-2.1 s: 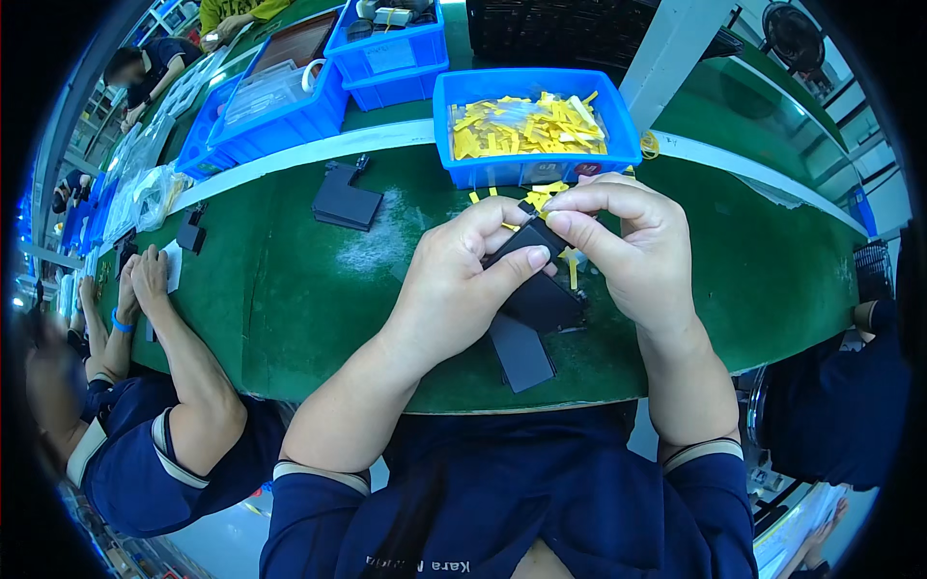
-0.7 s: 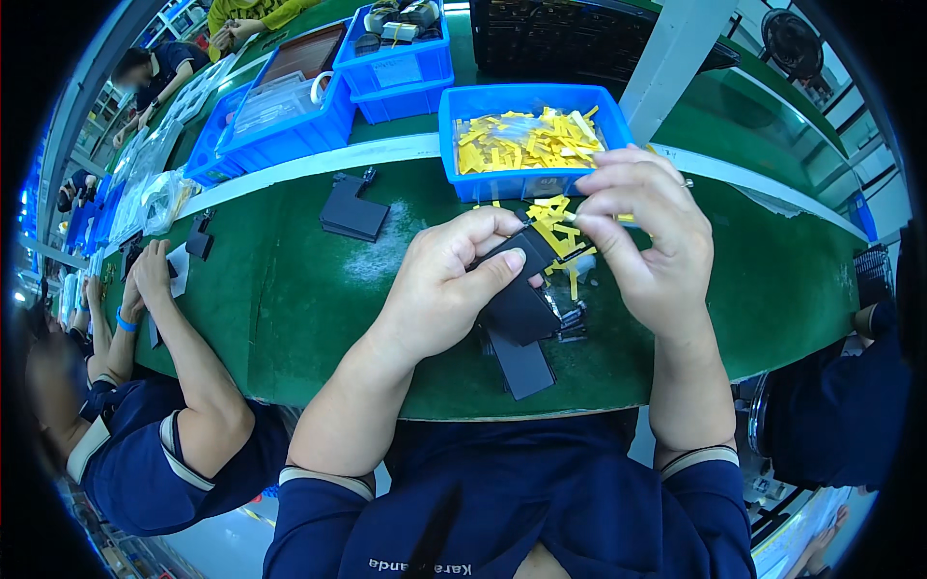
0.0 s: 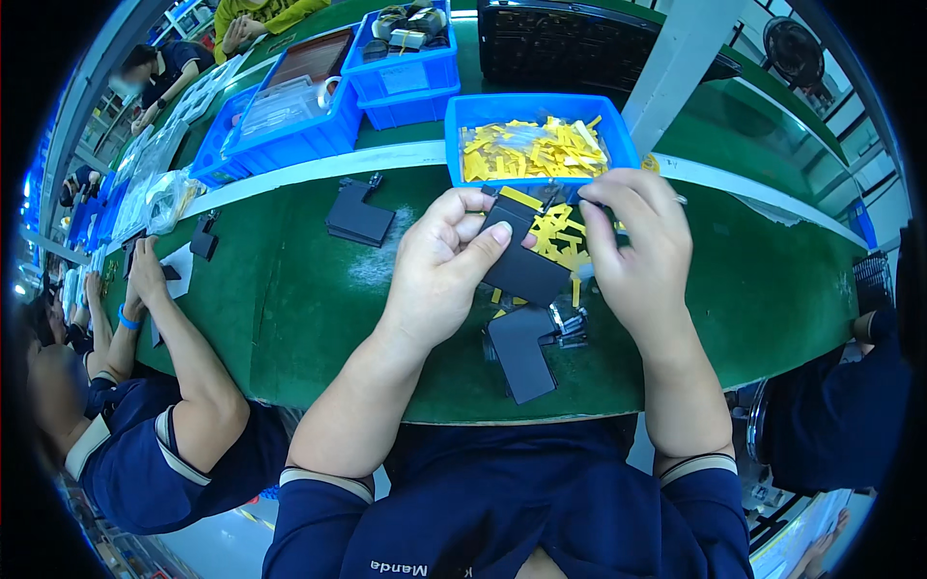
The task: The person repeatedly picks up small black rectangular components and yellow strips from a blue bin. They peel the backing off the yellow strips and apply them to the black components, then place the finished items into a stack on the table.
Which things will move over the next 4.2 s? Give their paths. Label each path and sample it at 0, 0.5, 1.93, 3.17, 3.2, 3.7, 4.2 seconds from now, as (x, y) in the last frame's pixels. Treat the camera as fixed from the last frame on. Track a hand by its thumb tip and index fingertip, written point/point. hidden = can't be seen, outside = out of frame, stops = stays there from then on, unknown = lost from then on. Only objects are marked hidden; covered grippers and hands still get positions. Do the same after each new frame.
black L-shaped component: (517, 258) (532, 266) (544, 267) (513, 289) (516, 292) (393, 211) (356, 216)
left hand: (503, 230)/(502, 205) (534, 266)/(530, 220) (523, 254)/(522, 227) (512, 240)/(512, 182) (519, 247)/(519, 188) (375, 175)/(367, 152) (388, 174)/(349, 140)
right hand: (588, 218)/(592, 200) (554, 257)/(565, 237) (593, 218)/(585, 210) (558, 241)/(540, 234) (559, 243)/(540, 237) (546, 250)/(553, 249) (640, 200)/(653, 201)

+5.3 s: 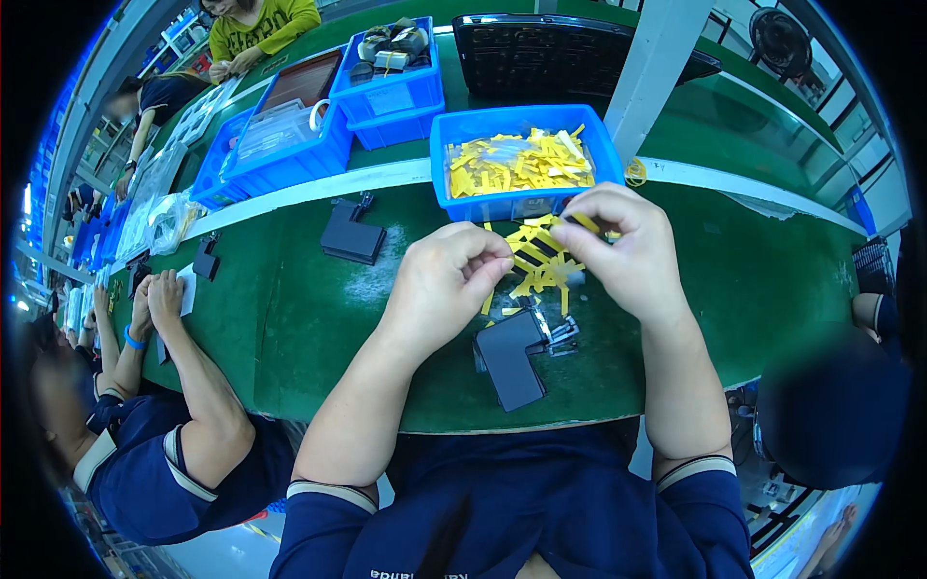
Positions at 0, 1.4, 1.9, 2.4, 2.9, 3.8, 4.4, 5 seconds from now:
black L-shaped component: (508, 356) (512, 301) (527, 302) (526, 306) (529, 300) (525, 288) (514, 274) (532, 286)
sheet of yellow and black adhesive strips: (553, 243) (563, 235) (579, 238) (562, 238) (564, 253) (546, 212) (546, 205) (550, 224)
left hand: (504, 268)/(498, 261) (518, 275)/(513, 262) (519, 269)/(530, 264) (520, 271)/(529, 267) (523, 280)/(528, 263) (512, 265)/(510, 245) (524, 278)/(514, 255) (524, 283)/(509, 255)
right hand: (554, 231)/(561, 222) (547, 247)/(549, 227) (547, 250)/(548, 234) (540, 255)/(548, 235) (544, 273)/(547, 238) (547, 255)/(538, 237) (537, 274)/(549, 251) (553, 249)/(565, 213)

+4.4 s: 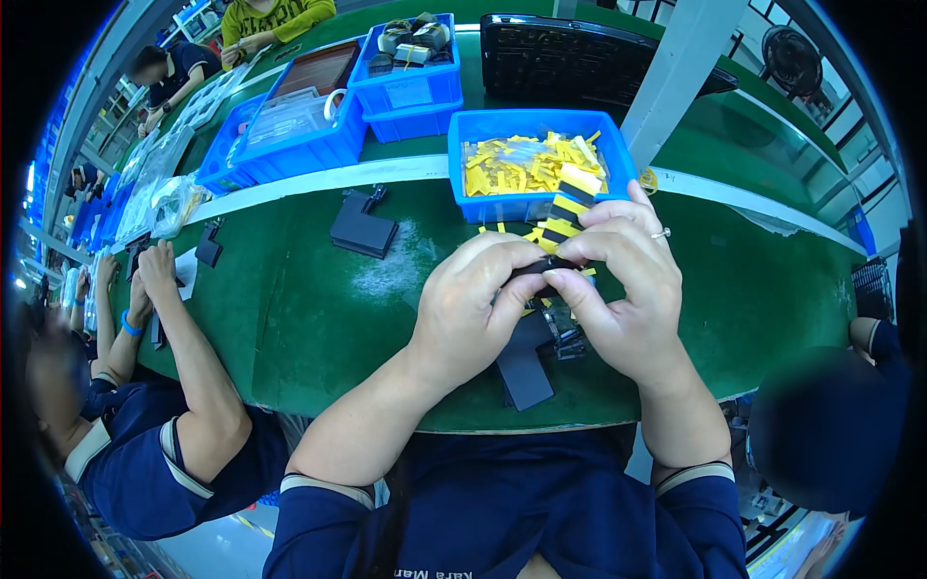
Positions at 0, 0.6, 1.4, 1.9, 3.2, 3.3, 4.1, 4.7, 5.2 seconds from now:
black L-shaped component: (536, 275) (555, 288) (549, 277) (551, 283) (364, 219) stops
black L-shaped component: (523, 358) (523, 358) (523, 358) (523, 358) (523, 358) (523, 358) (523, 358) (523, 358) (531, 334)
sheet of yellow and black adhesive strips: (569, 208) (570, 227) (554, 214) (573, 204) (574, 213) (576, 210) (609, 208) (589, 229) (598, 230)
left hand: (540, 280)/(534, 256) (540, 284)/(526, 256) (536, 271)/(519, 249) (532, 271)/(523, 250) (346, 184)/(325, 168) (364, 188)/(337, 161) (469, 269)/(466, 249) (537, 381)/(528, 266) (540, 364)/(532, 252)
right hand: (555, 276)/(569, 254) (575, 252)/(590, 218) (592, 232)/(584, 225) (593, 220)/(589, 180) (557, 247)/(588, 170) (554, 240)/(582, 172) (577, 226)/(586, 198) (567, 238)/(574, 217) (573, 237)/(578, 221)

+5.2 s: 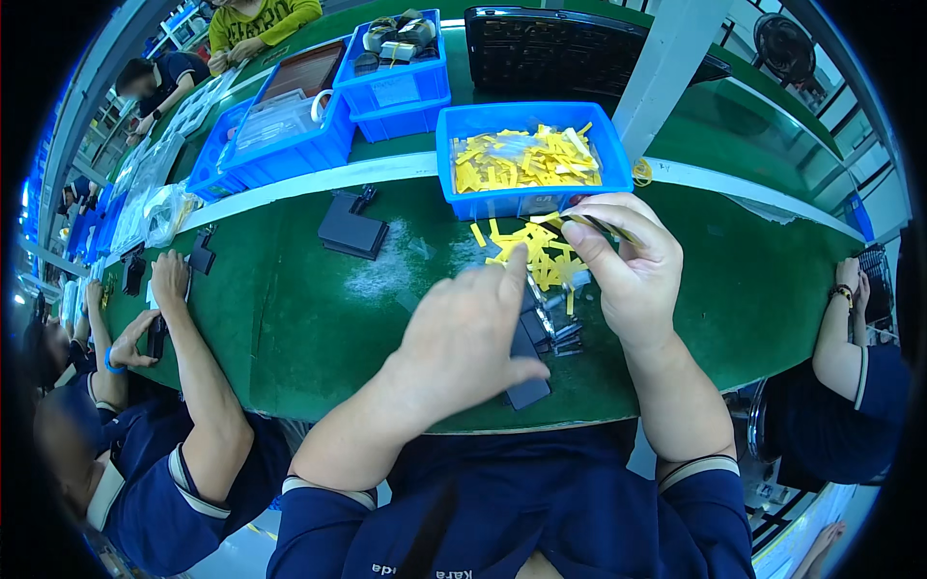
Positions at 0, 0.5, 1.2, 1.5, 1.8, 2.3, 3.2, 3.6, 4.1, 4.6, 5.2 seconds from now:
black L-shaped component: (524, 334) (534, 301) (535, 302) (541, 305) (545, 304) (529, 283) (524, 276) (527, 278) (542, 287) stops
sheet of yellow and black adhesive strips: (591, 224) (586, 239) (577, 242) (574, 247) (574, 254) (539, 289) (549, 209) (556, 217) stops
left hand: (537, 363)/(524, 248) (527, 272)/(524, 253) (533, 273)/(538, 245) (533, 283)/(531, 253) (532, 285)/(530, 249) (517, 269)/(523, 245) (516, 260)/(506, 242) (536, 280)/(526, 257) (541, 289)/(525, 268) (535, 276)/(521, 259) (525, 267)/(518, 256)
right hand: (566, 232)/(570, 216) (558, 254)/(560, 230) (561, 250)/(558, 235) (547, 251)/(551, 236) (561, 264)/(552, 232) (566, 262)/(561, 254) (566, 269)/(556, 238) (551, 273)/(559, 254) (555, 269)/(563, 235) (601, 225)/(588, 233) (584, 230)/(579, 217)

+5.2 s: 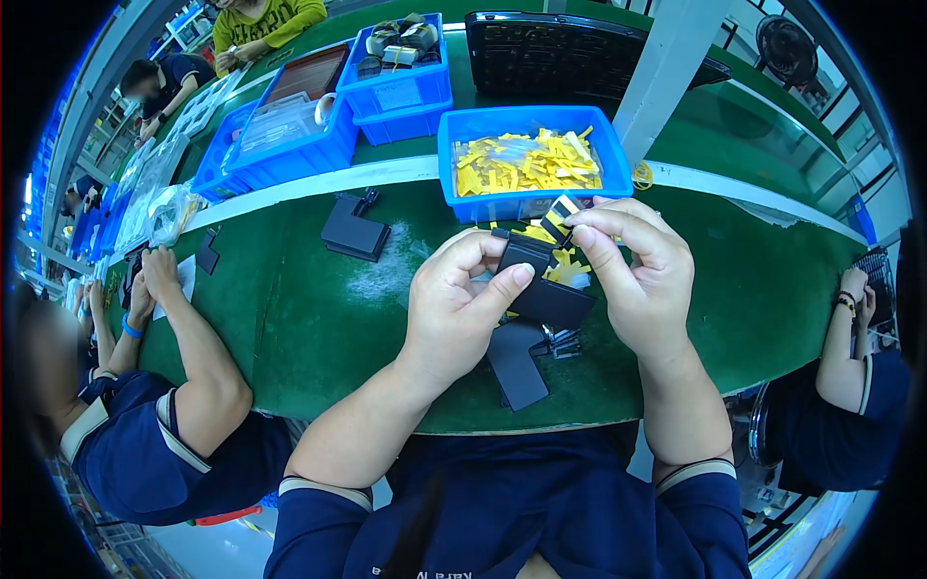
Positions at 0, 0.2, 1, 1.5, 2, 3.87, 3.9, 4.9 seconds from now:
black L-shaped component: (539, 288) (540, 290) (523, 317) (426, 236) (347, 225) stops
black L-shaped component: (516, 359) (516, 359) (516, 359) (516, 359) (516, 359) (516, 359) (516, 359) (535, 309)
sheet of yellow and black adhesive strips: (559, 219) (561, 219) (581, 249) (569, 239) (565, 227) (564, 247) stops
left hand: (523, 269)/(516, 258) (527, 271)/(520, 258) (520, 276)/(528, 259) (415, 191)/(409, 164) (441, 218)/(424, 188) (537, 365)/(507, 294) (538, 362)/(506, 292) (531, 282)/(535, 260)
right hand: (581, 233)/(577, 220) (578, 236)/(578, 219) (564, 276)/(552, 269) (553, 245)/(550, 188) (542, 242)/(545, 204) (555, 254)/(555, 235) (555, 256)/(555, 236) (563, 255)/(558, 242)

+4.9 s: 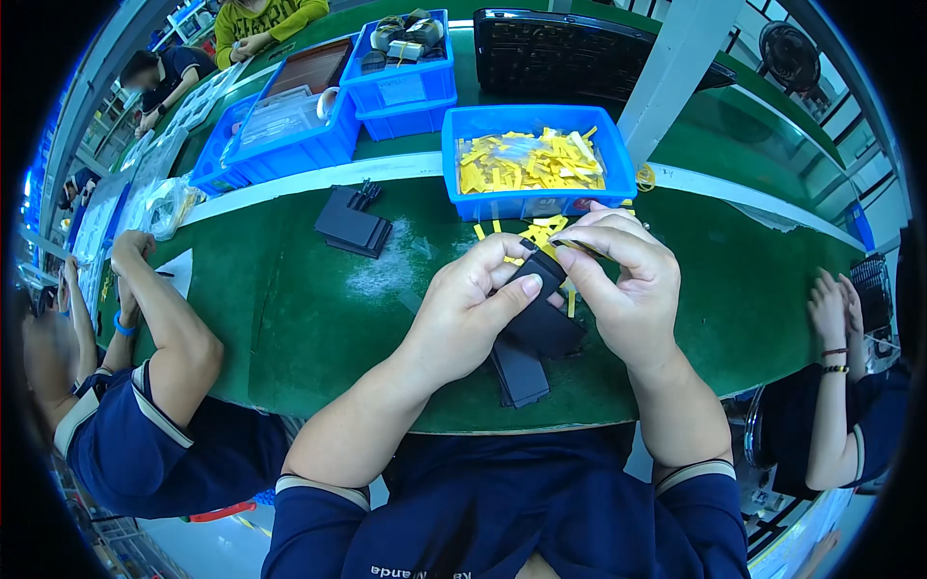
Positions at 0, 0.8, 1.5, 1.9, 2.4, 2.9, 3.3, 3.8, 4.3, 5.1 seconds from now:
black L-shaped component: (542, 308) (539, 311) (523, 311) (531, 282) (527, 282) (537, 297) (543, 283) (541, 278) (549, 302) (529, 326)
sheet of yellow and black adhesive strips: (571, 246) (565, 249) (597, 208) (529, 221) (538, 232) (539, 229) (540, 227) (536, 226) hidden hidden
left hand: (536, 280)/(539, 259) (519, 291)/(524, 262) (515, 276)/(522, 256) (517, 265)/(512, 242) (529, 282)/(520, 256) (544, 302)/(533, 276) (527, 270)/(514, 254) (520, 266)/(512, 254) (529, 275)/(529, 263) (530, 279)/(538, 275)
right hand: (568, 254)/(564, 241) (542, 266)/(546, 242) (587, 236)/(598, 224) (574, 241)/(576, 213) (551, 268)/(556, 257) (554, 286)/(563, 274) (587, 245)/(599, 210) (584, 235)/(577, 224) (565, 253)/(561, 180) (567, 277)/(557, 273)

